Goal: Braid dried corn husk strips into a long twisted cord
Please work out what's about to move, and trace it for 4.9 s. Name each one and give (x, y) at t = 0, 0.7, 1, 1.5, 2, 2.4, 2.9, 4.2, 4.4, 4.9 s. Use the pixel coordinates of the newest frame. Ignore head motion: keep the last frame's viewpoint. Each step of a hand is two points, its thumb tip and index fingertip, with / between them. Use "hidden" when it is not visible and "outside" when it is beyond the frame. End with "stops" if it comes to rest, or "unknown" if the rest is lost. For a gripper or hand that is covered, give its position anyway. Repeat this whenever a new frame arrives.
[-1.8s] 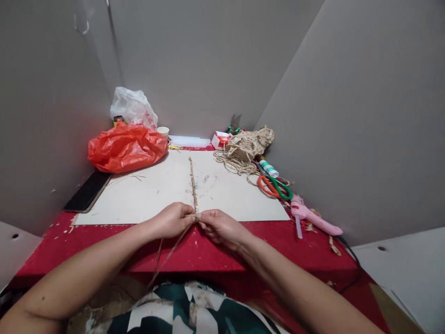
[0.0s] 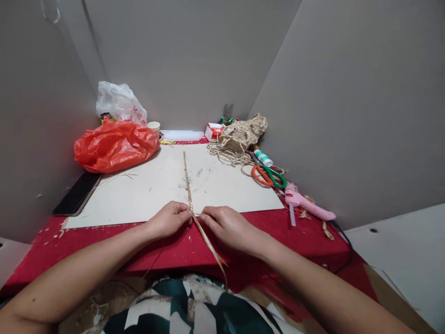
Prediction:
left hand: (193, 213)/(190, 224) (197, 211)/(191, 221) (197, 213)/(195, 224) (187, 215)/(181, 225) (188, 222)/(184, 231) (189, 213)/(189, 224) (195, 212)/(190, 224) (195, 218)/(190, 225) (189, 214)/(184, 226) (188, 232)/(188, 232)
right hand: (200, 217)/(203, 228) (203, 207)/(204, 217) (189, 209)/(199, 226) (188, 211)/(193, 223) (190, 215)/(192, 223) (190, 216)/(193, 225) (198, 217)/(203, 228) (188, 213)/(204, 223) (187, 211)/(200, 223) (187, 215)/(199, 227)

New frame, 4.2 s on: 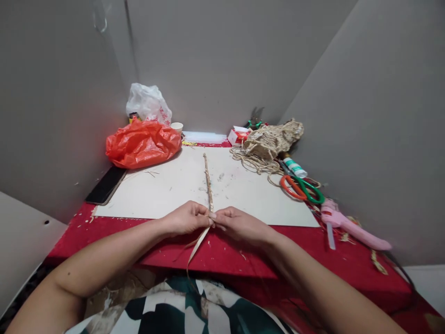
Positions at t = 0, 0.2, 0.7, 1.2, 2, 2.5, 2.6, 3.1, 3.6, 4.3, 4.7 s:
braided corn husk cord: (209, 189) (211, 190) (211, 192) (211, 196) (205, 197) (200, 198) (199, 196) (199, 197) (203, 190) (207, 189) (210, 188)
thin corn husk strip: (151, 172) (151, 172) (151, 172) (151, 172) (151, 172) (145, 172) (147, 170) (178, 189) (229, 232) (219, 223) (219, 222)
left hand: (219, 221)/(213, 228) (212, 216)/(206, 228) (210, 235)/(208, 235) (216, 214)/(212, 231) (210, 225)/(217, 229) (207, 225)/(209, 229) (207, 224)/(204, 228) (206, 220)/(197, 225) (213, 216)/(204, 225) (216, 216)/(209, 226) (217, 217)/(215, 229)
right hand: (211, 215)/(227, 228) (210, 213)/(223, 227) (211, 218)/(223, 232) (213, 224)/(214, 233) (160, 176)/(160, 174) (153, 176)/(151, 177) (156, 172)/(154, 172) (171, 158)/(177, 158) (236, 218)/(239, 222) (221, 225)/(227, 229) (225, 225)/(228, 230)

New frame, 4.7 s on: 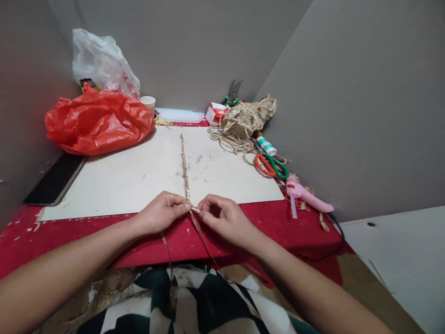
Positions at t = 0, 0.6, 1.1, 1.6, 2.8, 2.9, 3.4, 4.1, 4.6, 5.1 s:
braided corn husk cord: (186, 174) (186, 176) (186, 177) (185, 180) (185, 179) (186, 180) (183, 182) (185, 185) (188, 183) (190, 180)
thin corn husk strip: (196, 211) (196, 214) (201, 234) hidden hidden hidden hidden hidden hidden hidden
left hand: (193, 206)/(193, 219) (193, 205)/(189, 218) (195, 207)/(191, 220) (196, 210)/(193, 220) (186, 209)/(190, 212) (185, 209)/(192, 211) (181, 214)/(189, 214) (180, 218)/(182, 205) (191, 213)/(190, 226) (196, 212)/(191, 223)
right hand: (202, 213)/(205, 218) (197, 211)/(196, 213) (192, 214)/(189, 224) (181, 212)/(181, 229) (187, 208)/(185, 218) (188, 208)/(185, 217) (182, 211)/(186, 222) (184, 219)/(186, 222) (190, 218)/(192, 227) (199, 216)/(201, 228)

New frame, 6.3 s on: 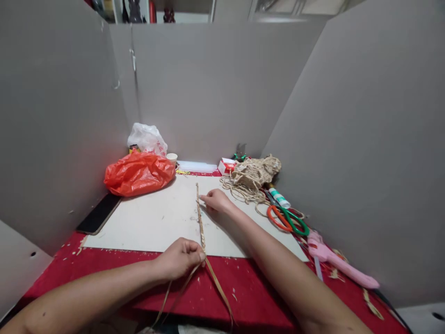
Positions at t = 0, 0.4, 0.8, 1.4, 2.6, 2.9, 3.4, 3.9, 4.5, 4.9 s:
braided corn husk cord: (201, 227) (201, 208) (192, 184) (194, 175) (186, 174) (178, 172) (175, 171) (172, 170) (173, 174) (175, 177)
left hand: (211, 254)/(203, 266) (210, 225)/(203, 236) (199, 194)/(199, 199) (191, 190)/(191, 195) (185, 179)/(184, 185) (180, 180)/(181, 186) (177, 184)/(178, 187) (175, 184)/(177, 186) (177, 188)/(181, 189) (178, 190)/(183, 191)
right hand: (200, 199)/(206, 205) (203, 182)/(204, 184) (209, 164)/(211, 166) (207, 155)/(207, 158) (188, 172)/(187, 174) (185, 172)/(183, 173) (182, 174)/(184, 174) (181, 172)/(180, 173) (177, 180)/(176, 180) (178, 181)/(180, 183)

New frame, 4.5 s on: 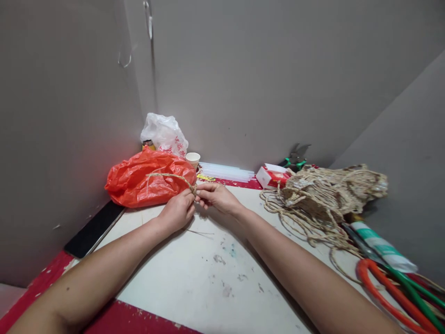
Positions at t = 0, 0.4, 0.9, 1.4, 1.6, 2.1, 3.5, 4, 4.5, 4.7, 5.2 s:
braided corn husk cord: (189, 185) (192, 189) (201, 198) (202, 197) (204, 200) (215, 197) (224, 190) stops
left hand: (194, 205)/(199, 207) (195, 208)/(202, 210) (200, 212)/(205, 213) (200, 206)/(200, 213) (202, 209)/(203, 215) (217, 202)/(212, 207) (222, 194)/(223, 195) stops
right hand: (195, 194)/(193, 194) (197, 196)/(199, 199) (207, 202)/(211, 203) (207, 195)/(212, 197) (208, 198)/(212, 201) (219, 186)/(221, 189) (227, 183)/(229, 185) (228, 191)/(229, 193) unknown

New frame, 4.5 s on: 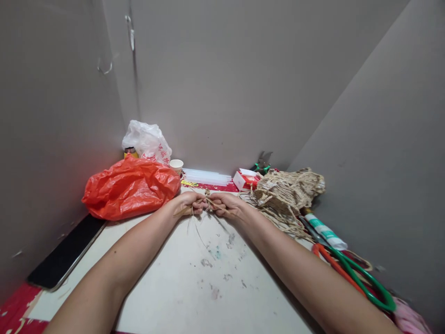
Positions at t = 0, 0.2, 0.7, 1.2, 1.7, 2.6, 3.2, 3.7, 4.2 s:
red plastic bag: (131, 188) (131, 188) (131, 188) (131, 188) (131, 188) (131, 188) (142, 194) (144, 190) (144, 191)
left hand: (204, 199)/(206, 200) (206, 199)/(205, 200) (206, 200)/(206, 201) (207, 203)/(210, 206) (207, 202)/(204, 207) (170, 195)/(168, 196) (144, 238)/(129, 249) (131, 197)/(132, 197) (131, 196)/(130, 195)

